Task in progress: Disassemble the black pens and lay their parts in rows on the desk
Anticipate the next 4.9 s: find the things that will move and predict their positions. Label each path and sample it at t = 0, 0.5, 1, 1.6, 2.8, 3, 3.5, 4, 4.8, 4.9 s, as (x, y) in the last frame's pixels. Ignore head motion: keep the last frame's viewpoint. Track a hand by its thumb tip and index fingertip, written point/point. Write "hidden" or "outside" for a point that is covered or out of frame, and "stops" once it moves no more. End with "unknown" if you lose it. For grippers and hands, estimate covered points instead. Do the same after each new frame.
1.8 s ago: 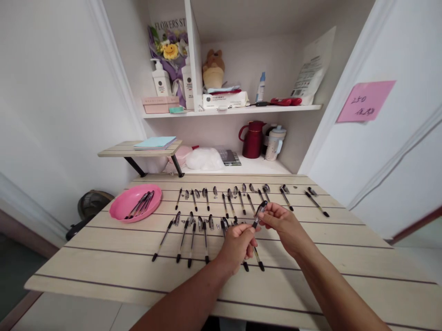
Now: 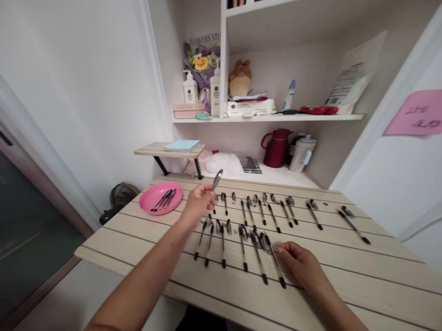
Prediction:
black pen: (215, 183) (188, 191) (166, 198) hidden hidden hidden hidden hidden hidden hidden
black pen: (276, 263) (276, 263) (276, 263) (276, 259) (270, 238) stops
right hand: (279, 251)/(282, 257) (278, 253)/(281, 261) (278, 252)/(280, 261) (278, 262)/(281, 269) (289, 228)/(287, 226) (287, 226)/(285, 226) (284, 232)/(284, 234) (283, 235)/(282, 234) (283, 233)/(279, 229) (281, 233)/(281, 234)

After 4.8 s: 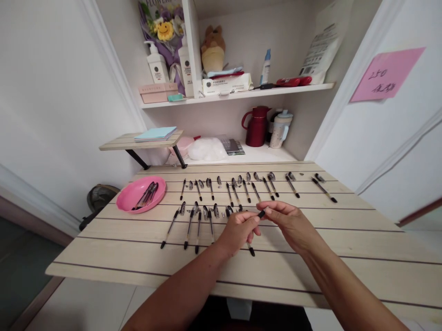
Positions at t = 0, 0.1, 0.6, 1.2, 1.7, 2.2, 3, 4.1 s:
black pen: (254, 220) (254, 220) (253, 220) (254, 220) (253, 220) (243, 211) (242, 211) (247, 216)
clear pen cap with black clip: (249, 220) (249, 220) (249, 220) (249, 220) (249, 220) (249, 220) (258, 211) hidden
small metal pen tip: hidden hidden hidden (265, 210) (257, 204) (251, 198) (250, 199) (255, 206)
left hand: (259, 218)/(265, 223) (259, 219)/(266, 225) (258, 219)/(264, 221) (257, 218)/(265, 221) (257, 219)/(264, 220) (247, 210)/(252, 209) (247, 209)/(251, 209) (250, 216)/(254, 217)
right hand: (265, 210)/(261, 207) (263, 210)/(263, 211) (264, 211)/(265, 211) (266, 210)/(262, 208) (265, 211)/(263, 210) (261, 206)/(259, 206) (264, 210)/(262, 212) (272, 238)/(272, 241)

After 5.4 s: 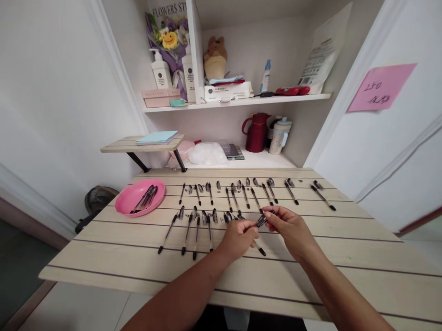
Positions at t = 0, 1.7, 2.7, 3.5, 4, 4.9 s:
black pen: (254, 227) (145, 198) hidden hidden hidden hidden
black pen: (258, 246) (258, 246) (244, 231) (215, 221) (225, 225) (241, 231)
left hand: (257, 231)/(263, 233) (151, 196)/(148, 199) (232, 214)/(234, 211) (219, 202)/(222, 203) (234, 212)/(237, 210) (248, 222)/(249, 224)
right hand: (266, 213)/(264, 209) (265, 236)/(263, 237) (257, 243)/(259, 247) (238, 218)/(239, 221) (248, 206)/(248, 205) (252, 208)/(251, 212)

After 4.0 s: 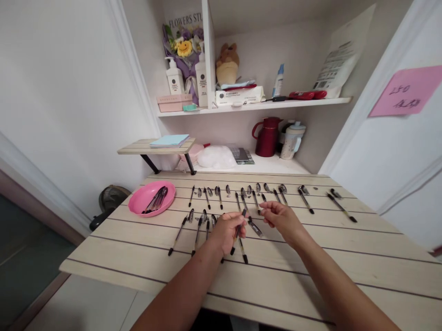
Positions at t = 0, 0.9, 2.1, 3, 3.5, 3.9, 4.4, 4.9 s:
black pen: (238, 231) (254, 238) (254, 226) (256, 228) (254, 229) (255, 228) (254, 229) (245, 222)
left hand: (246, 217)/(249, 216) (262, 229)/(262, 231) (258, 228)/(261, 225) (260, 230)/(262, 226) (258, 230)/(261, 227) (259, 231)/(262, 228) (257, 230)/(261, 228) (249, 222)/(250, 218)
right hand: (261, 212)/(260, 212) (265, 215)/(264, 219) (266, 217)/(260, 213) (267, 218)/(260, 216) (263, 221)/(261, 221) (263, 222)/(261, 221) (263, 221)/(261, 221) (258, 231)/(262, 234)

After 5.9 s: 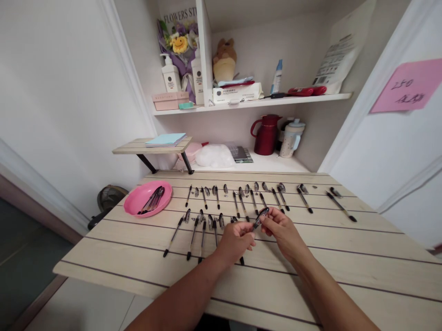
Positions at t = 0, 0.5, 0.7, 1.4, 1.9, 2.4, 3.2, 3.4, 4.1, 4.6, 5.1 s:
black pen: (251, 229) (253, 225) (252, 225) (208, 193) (175, 199) (146, 204) hidden hidden hidden hidden hidden
black pen: (242, 260) (242, 260) (242, 260) (242, 260) (242, 260) (242, 260) (242, 260) (242, 260) (235, 251) (220, 222) (208, 223)
clear pen cap with black clip: (262, 216) (262, 217) (261, 216) (212, 185) hidden hidden hidden hidden hidden hidden hidden
left hand: (257, 236)/(258, 230) (255, 232)/(260, 236) (254, 232)/(259, 238) (206, 199)/(208, 194) unknown
right hand: (260, 217)/(264, 218) (259, 220)/(256, 219) (258, 220)/(254, 220) (265, 220)/(257, 217) (260, 223)/(254, 220) (253, 226)/(252, 225) (241, 221)/(244, 224) (238, 224)/(241, 223) (246, 219)/(247, 223) (239, 220)/(241, 226) (230, 222)/(230, 226)

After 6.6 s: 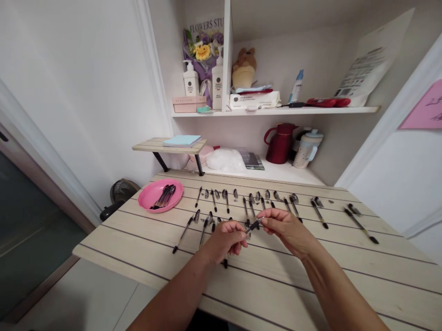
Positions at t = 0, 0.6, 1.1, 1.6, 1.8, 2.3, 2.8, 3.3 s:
black pen: (246, 232) (247, 230) (248, 229) (246, 229) (246, 229) (246, 228) (234, 219) (243, 223)
clear pen cap with black clip: hidden hidden hidden hidden hidden hidden (248, 224) (264, 201)
small metal pen tip: (261, 221) (260, 219) (262, 218) (259, 217) (259, 218) (259, 216) (242, 202) (254, 210)
left hand: (245, 235)/(246, 238) (246, 235)/(246, 236) (247, 235)/(246, 236) (248, 236)/(246, 235) (249, 236)/(246, 234) (248, 235)/(245, 233) (236, 223)/(235, 224) (243, 228)/(244, 226)
right hand: (261, 220)/(259, 218) (261, 216)/(258, 217) (260, 219)/(256, 216) (260, 219)/(258, 218) (258, 218)/(256, 217) (258, 216)/(255, 214) (246, 226)/(250, 225) (262, 205)/(264, 207)

